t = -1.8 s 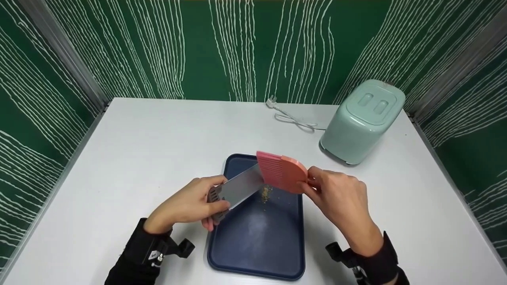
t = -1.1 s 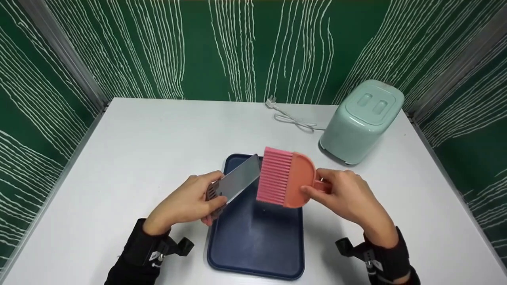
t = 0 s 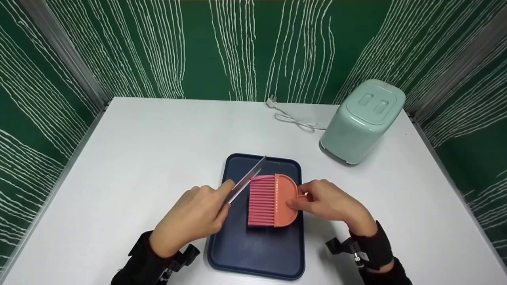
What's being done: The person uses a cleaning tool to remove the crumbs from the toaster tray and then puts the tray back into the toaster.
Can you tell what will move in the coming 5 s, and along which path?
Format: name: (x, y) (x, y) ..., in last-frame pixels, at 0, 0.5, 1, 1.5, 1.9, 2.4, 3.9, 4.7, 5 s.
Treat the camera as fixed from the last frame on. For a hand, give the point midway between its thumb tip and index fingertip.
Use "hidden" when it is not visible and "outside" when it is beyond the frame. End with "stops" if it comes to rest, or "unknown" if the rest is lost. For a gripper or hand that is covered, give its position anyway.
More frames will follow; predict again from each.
pink and orange hand brush: (277, 200) (281, 197) (282, 196) (282, 196) (281, 196) (282, 198) (280, 185) (276, 198) (277, 193)
right hand: (306, 205) (309, 202) (309, 201) (309, 201) (307, 200) (310, 202) (308, 193) (300, 202) (302, 198)

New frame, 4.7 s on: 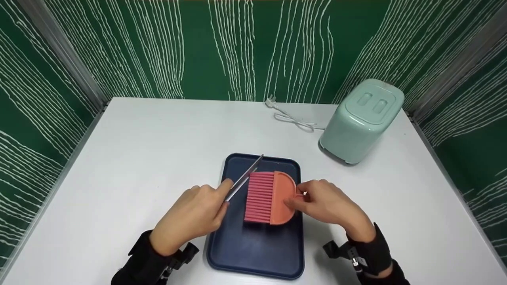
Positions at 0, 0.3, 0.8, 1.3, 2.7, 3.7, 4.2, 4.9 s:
pink and orange hand brush: (275, 198) (276, 192) (278, 193) (277, 190) (280, 178) (279, 187) stops
right hand: (300, 202) (302, 198) (306, 198) (303, 196) (308, 186) (308, 193) stops

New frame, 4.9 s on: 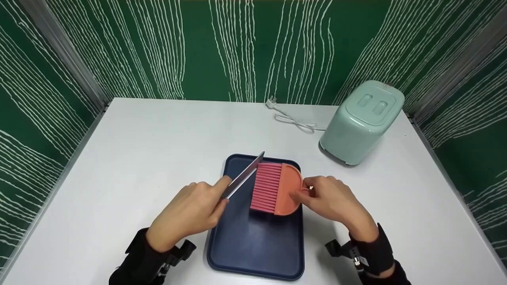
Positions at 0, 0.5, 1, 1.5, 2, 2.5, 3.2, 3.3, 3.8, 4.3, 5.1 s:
metal toaster crumb tray: (242, 177) (242, 177) (242, 177) (241, 175) (240, 171) (238, 168) (240, 166) (241, 165) (244, 161) (239, 155) (244, 155)
pink and orange hand brush: (280, 189) (282, 189) (292, 186) (317, 190) (335, 203) (347, 227) (349, 242) stops
left hand: (234, 194) (237, 194) (237, 195) (238, 191) (239, 187) (237, 184) (239, 185) (240, 185) (248, 179) (244, 168) (250, 167)
right hand: (309, 195) (312, 195) (321, 192) (343, 196) (357, 211) (372, 237) (370, 250) (370, 249) (375, 239) (371, 217) (355, 190)

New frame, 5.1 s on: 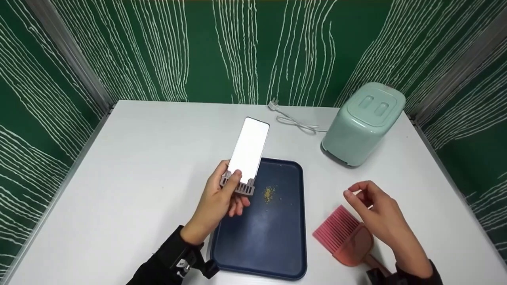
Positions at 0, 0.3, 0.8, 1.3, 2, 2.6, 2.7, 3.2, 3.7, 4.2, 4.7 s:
metal toaster crumb tray: (247, 155) (255, 159) (263, 164) (271, 170) (275, 174) (278, 174) (279, 174) (299, 169) (318, 172) (332, 177) (335, 181)
left hand: (252, 167) (260, 170) (272, 178) (282, 187) (288, 191) (287, 190) (285, 187) (285, 173) (306, 147) (336, 137) (362, 126)
right hand: (357, 190) (344, 178) (317, 175) (294, 184) (281, 192) (285, 190) (286, 189) (304, 184) (322, 187) (337, 190) (339, 194)

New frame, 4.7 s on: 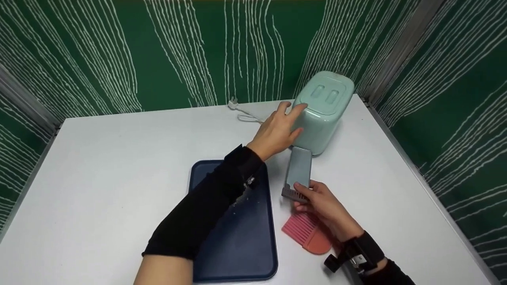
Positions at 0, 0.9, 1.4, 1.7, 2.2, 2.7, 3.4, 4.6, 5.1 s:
metal toaster crumb tray: (298, 173) (291, 170) (291, 166) (292, 162) (293, 161) (292, 158) (293, 157) (295, 154) (297, 153)
left hand: (315, 116) (325, 112) stops
right hand: (303, 184) (297, 179) (297, 171) (297, 165) (296, 163) (300, 152) (301, 149) (301, 159) (303, 154)

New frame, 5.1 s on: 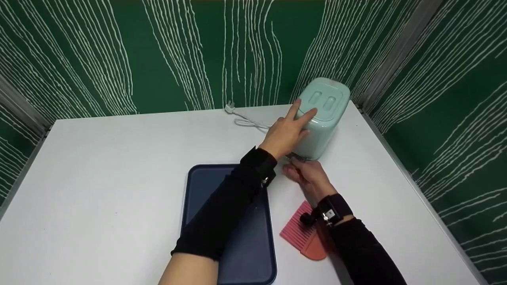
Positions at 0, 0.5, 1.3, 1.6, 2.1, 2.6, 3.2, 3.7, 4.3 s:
left hand: (322, 119) (322, 119) (322, 119) (323, 119) (322, 120) (322, 120) (321, 120) (321, 122) (284, 128)
right hand: (300, 159) (300, 159) (300, 157) (299, 155) (299, 156) (300, 154) (298, 153) (294, 152) (276, 164)

